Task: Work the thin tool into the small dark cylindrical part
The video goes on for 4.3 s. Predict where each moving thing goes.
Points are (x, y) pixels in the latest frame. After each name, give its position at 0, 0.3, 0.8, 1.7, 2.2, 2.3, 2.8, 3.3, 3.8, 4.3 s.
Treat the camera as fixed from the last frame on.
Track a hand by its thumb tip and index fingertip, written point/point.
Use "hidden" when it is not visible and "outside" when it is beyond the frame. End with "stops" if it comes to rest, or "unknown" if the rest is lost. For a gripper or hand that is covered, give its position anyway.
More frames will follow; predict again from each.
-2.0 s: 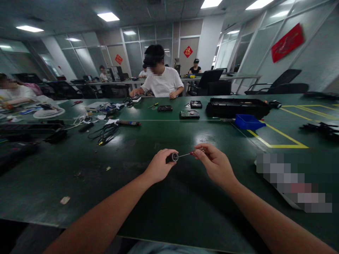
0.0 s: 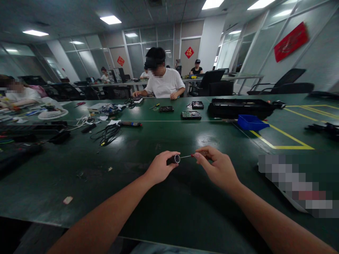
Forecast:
right hand: (196, 154)/(195, 154) (197, 150)/(194, 154) (198, 149)/(196, 148) (201, 147)/(197, 150) (201, 150)/(198, 150) (201, 149)/(197, 150) (197, 151)/(198, 156) (198, 151)/(192, 148) (203, 144)/(198, 150) (203, 145)/(199, 149)

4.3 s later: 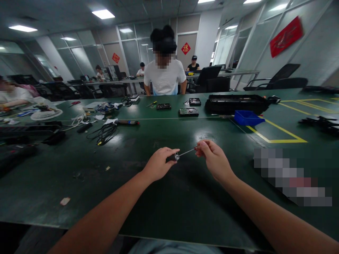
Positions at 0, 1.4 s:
small dark cylindrical housing: (174, 157) (185, 159)
left hand: (174, 161)/(180, 150) (187, 160)/(186, 160)
right hand: (200, 141)/(196, 145) (206, 140)/(202, 142)

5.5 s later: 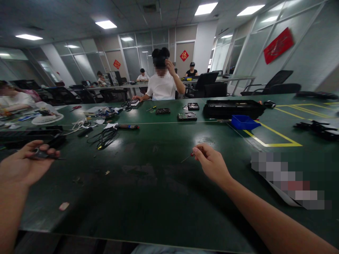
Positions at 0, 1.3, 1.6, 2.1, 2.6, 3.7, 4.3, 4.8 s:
small dark cylindrical housing: (41, 154) (170, 161) (171, 159) (172, 159) (172, 160) stops
left hand: (42, 147)/(39, 147) (170, 164)/(177, 158) (174, 164)/(177, 155) (174, 164)/(177, 153) (174, 165)/(177, 154) stops

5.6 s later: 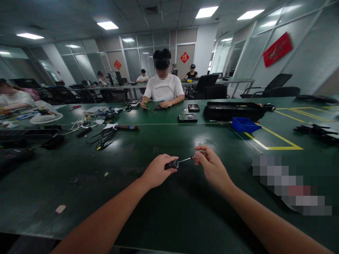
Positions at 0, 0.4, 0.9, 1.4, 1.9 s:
right hand: (196, 151)/(194, 150) (199, 147)/(196, 153) (197, 149)/(194, 153) (197, 153)/(194, 154) (194, 155)/(191, 156)

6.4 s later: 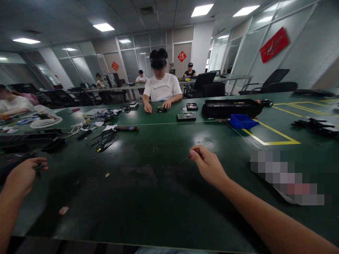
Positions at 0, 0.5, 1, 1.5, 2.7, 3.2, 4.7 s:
small dark cylindrical housing: (39, 167) (134, 149) (176, 168) (169, 158) (172, 161) stops
left hand: (45, 162)/(47, 161) (136, 149)/(143, 146) (175, 176)/(179, 160) (171, 162)/(174, 152) (175, 166)/(178, 155) stops
right hand: (192, 151)/(190, 154) (192, 152)/(190, 154) (192, 152)/(189, 149) (195, 149)/(193, 148) (191, 153)/(190, 150) stops

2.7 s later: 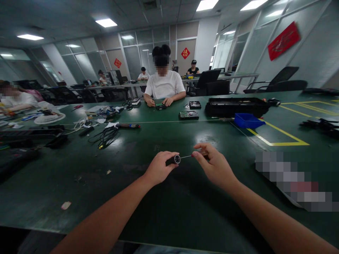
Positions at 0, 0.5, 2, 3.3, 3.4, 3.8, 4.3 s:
small dark cylindrical housing: (174, 160) (173, 160) (173, 160) (171, 157) (170, 156) (174, 161) (178, 168)
left hand: (177, 165)/(180, 154) (176, 164)/(179, 154) (176, 165)/(180, 153) (175, 163)/(175, 152) (175, 162)/(175, 151) (182, 163)/(181, 162) (185, 173)/(185, 170)

